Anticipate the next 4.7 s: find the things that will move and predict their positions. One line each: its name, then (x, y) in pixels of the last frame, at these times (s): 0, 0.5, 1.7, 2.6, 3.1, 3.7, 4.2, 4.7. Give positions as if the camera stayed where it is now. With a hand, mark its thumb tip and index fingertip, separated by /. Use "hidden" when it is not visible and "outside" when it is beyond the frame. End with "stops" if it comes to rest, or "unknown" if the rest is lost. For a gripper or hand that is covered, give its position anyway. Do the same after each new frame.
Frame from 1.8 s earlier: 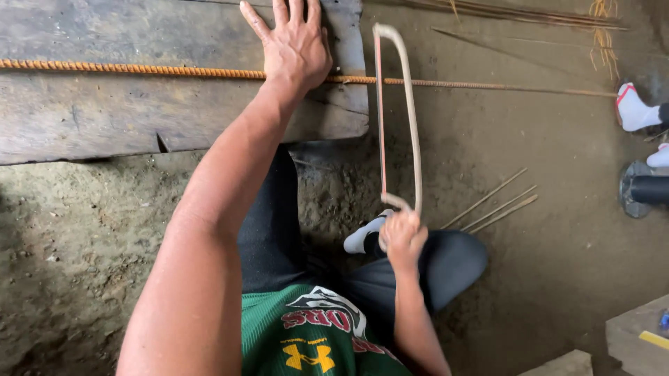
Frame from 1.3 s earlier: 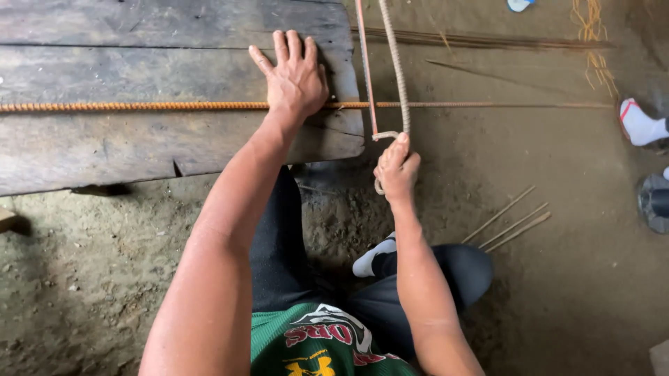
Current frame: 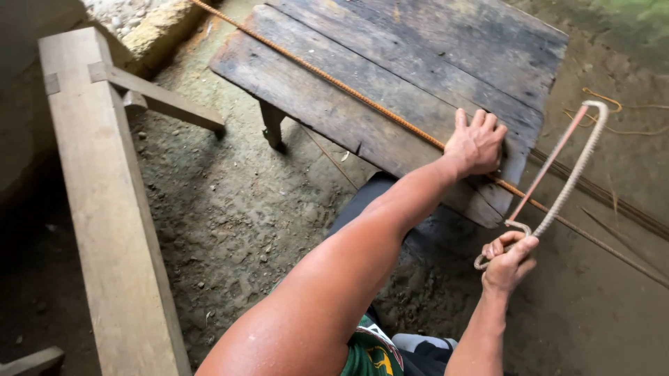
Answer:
hacksaw with bent rebar frame: (573, 178) (569, 176) (526, 280) (554, 222) (537, 267) (531, 276) (543, 234) (573, 191)
left hand: (497, 150)/(496, 136) (495, 147)/(497, 136) (486, 152)/(497, 133) stops
right hand: (537, 236)/(499, 240) (541, 241)/(505, 256) (495, 356)/(475, 358) (513, 290)/(504, 292) (504, 343)/(478, 322) (492, 339)/(469, 356) (502, 311)/(480, 315) (549, 246)/(517, 259)

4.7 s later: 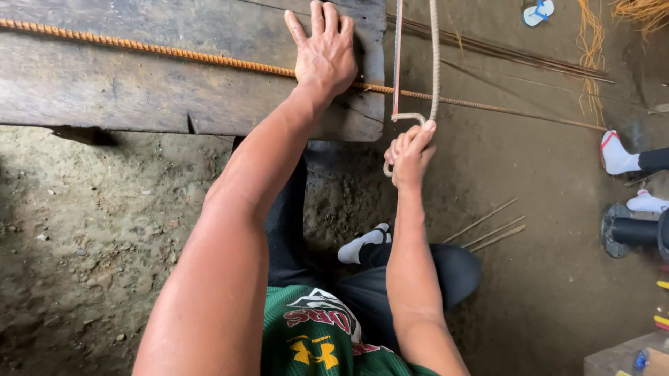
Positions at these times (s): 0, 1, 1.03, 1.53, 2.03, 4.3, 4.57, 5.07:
hacksaw with bent rebar frame: (436, 63) (428, 157) (427, 157) (431, 118) (431, 59) (439, 97) (415, 155) (416, 92)
left hand: (338, 48)/(341, 21) (342, 44)/(345, 17) (343, 44)/(345, 16) (341, 44)/(344, 23) (338, 44)/(340, 19) (351, 41)/(357, 29) (346, 48)/(344, 27) (339, 49)/(342, 24)
right hand: (431, 130)/(410, 153) (419, 239)/(404, 259) (421, 243)/(406, 262) (420, 207)/(403, 222) (425, 134)/(403, 144) (427, 146)/(411, 168) (421, 245)/(403, 262) (405, 178)/(394, 178)

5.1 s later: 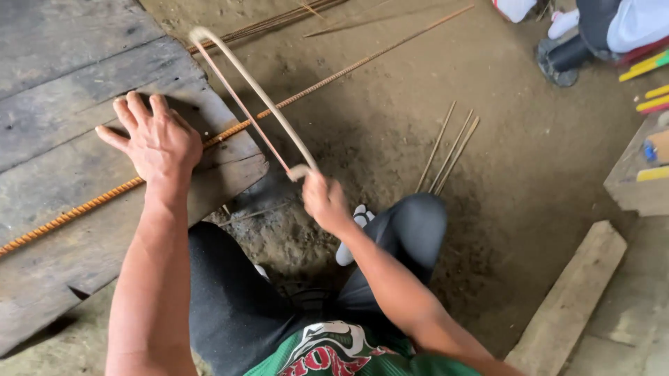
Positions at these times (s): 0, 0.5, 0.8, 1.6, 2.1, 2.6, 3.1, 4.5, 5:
hacksaw with bent rebar frame: (270, 106) (250, 69) (303, 132) (319, 152) (294, 111) (270, 94) (262, 96) (268, 95) (279, 111)
left hand: (170, 124)/(156, 100) (167, 123)/(155, 102) (167, 125)/(156, 104) (168, 125)/(154, 99) (164, 126)/(153, 101) (185, 114)/(173, 112) (186, 110)/(174, 111) (174, 119)/(160, 106) (172, 122)/(155, 103)
right hand: (318, 181)/(310, 186) (305, 143)/(302, 156) (348, 202)/(344, 214) (360, 220)/(359, 244) (344, 189)/(337, 206) (312, 164)/(303, 183) (302, 166)/(303, 186) (307, 177)/(311, 168) (321, 164)/(316, 191)

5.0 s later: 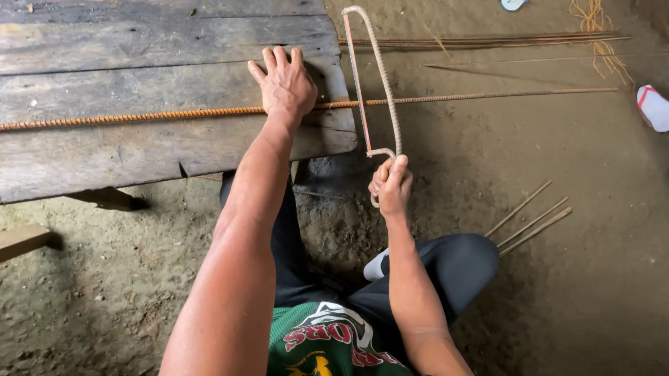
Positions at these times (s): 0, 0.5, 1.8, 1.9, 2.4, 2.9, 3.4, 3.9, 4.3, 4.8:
hacksaw with bent rebar frame: (389, 98) (401, 160) (390, 109) (393, 144) (391, 85) (386, 75) (402, 147) (393, 147) (389, 73) (394, 108)
right hand: (403, 158)/(386, 181) (414, 247)/(417, 248) (398, 178)/(386, 201) (401, 216)/(393, 241) (399, 161)/(385, 178) (391, 151)/(378, 170) (408, 223)/(400, 243) (397, 224)/(388, 247) (394, 144)/(381, 163) (411, 180)/(397, 198)

